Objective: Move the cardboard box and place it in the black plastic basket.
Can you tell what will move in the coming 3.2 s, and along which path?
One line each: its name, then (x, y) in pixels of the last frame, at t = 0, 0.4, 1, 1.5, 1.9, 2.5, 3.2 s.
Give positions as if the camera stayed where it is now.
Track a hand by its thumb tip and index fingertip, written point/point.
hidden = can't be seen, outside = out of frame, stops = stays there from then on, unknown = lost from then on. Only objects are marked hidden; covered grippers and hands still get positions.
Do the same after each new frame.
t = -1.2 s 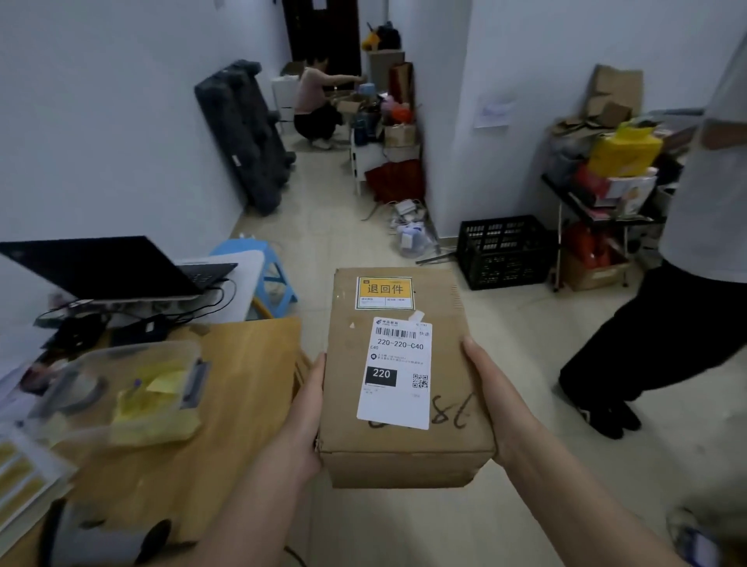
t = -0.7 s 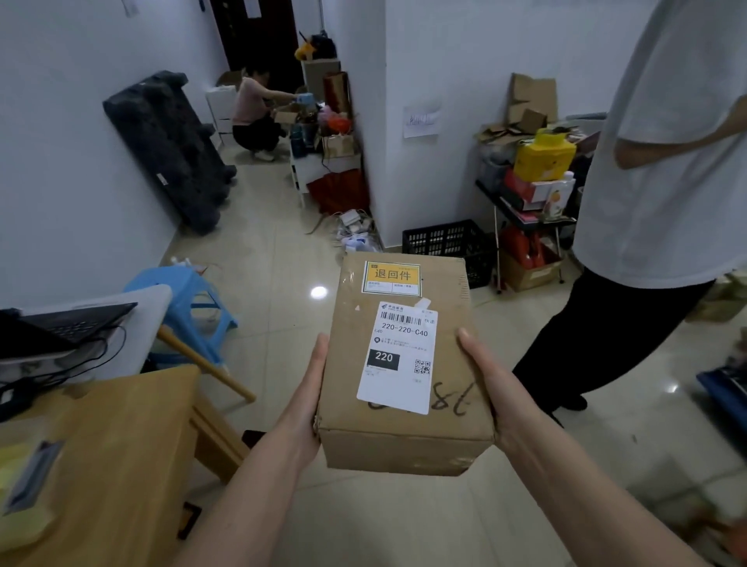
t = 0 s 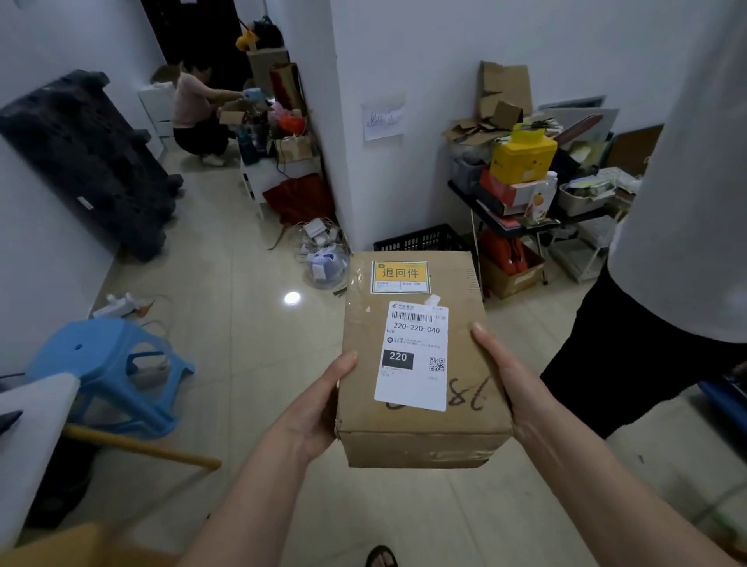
labeled cardboard box: (420, 354) (416, 279) (451, 187) (440, 151) (438, 142) (431, 175) (424, 248)
left hand: (366, 355)/(381, 364) (370, 272)/(380, 288) (419, 184)/(425, 200) (416, 148)/(417, 167) (419, 138)/(422, 150) (420, 174)/(413, 178) (410, 256)/(409, 256)
right hand: (471, 327)/(446, 342) (458, 259)/(440, 272) (482, 169)/(471, 178) (468, 138)/(460, 143) (458, 138)/(453, 142) (449, 171)/(445, 177) (439, 245)/(439, 246)

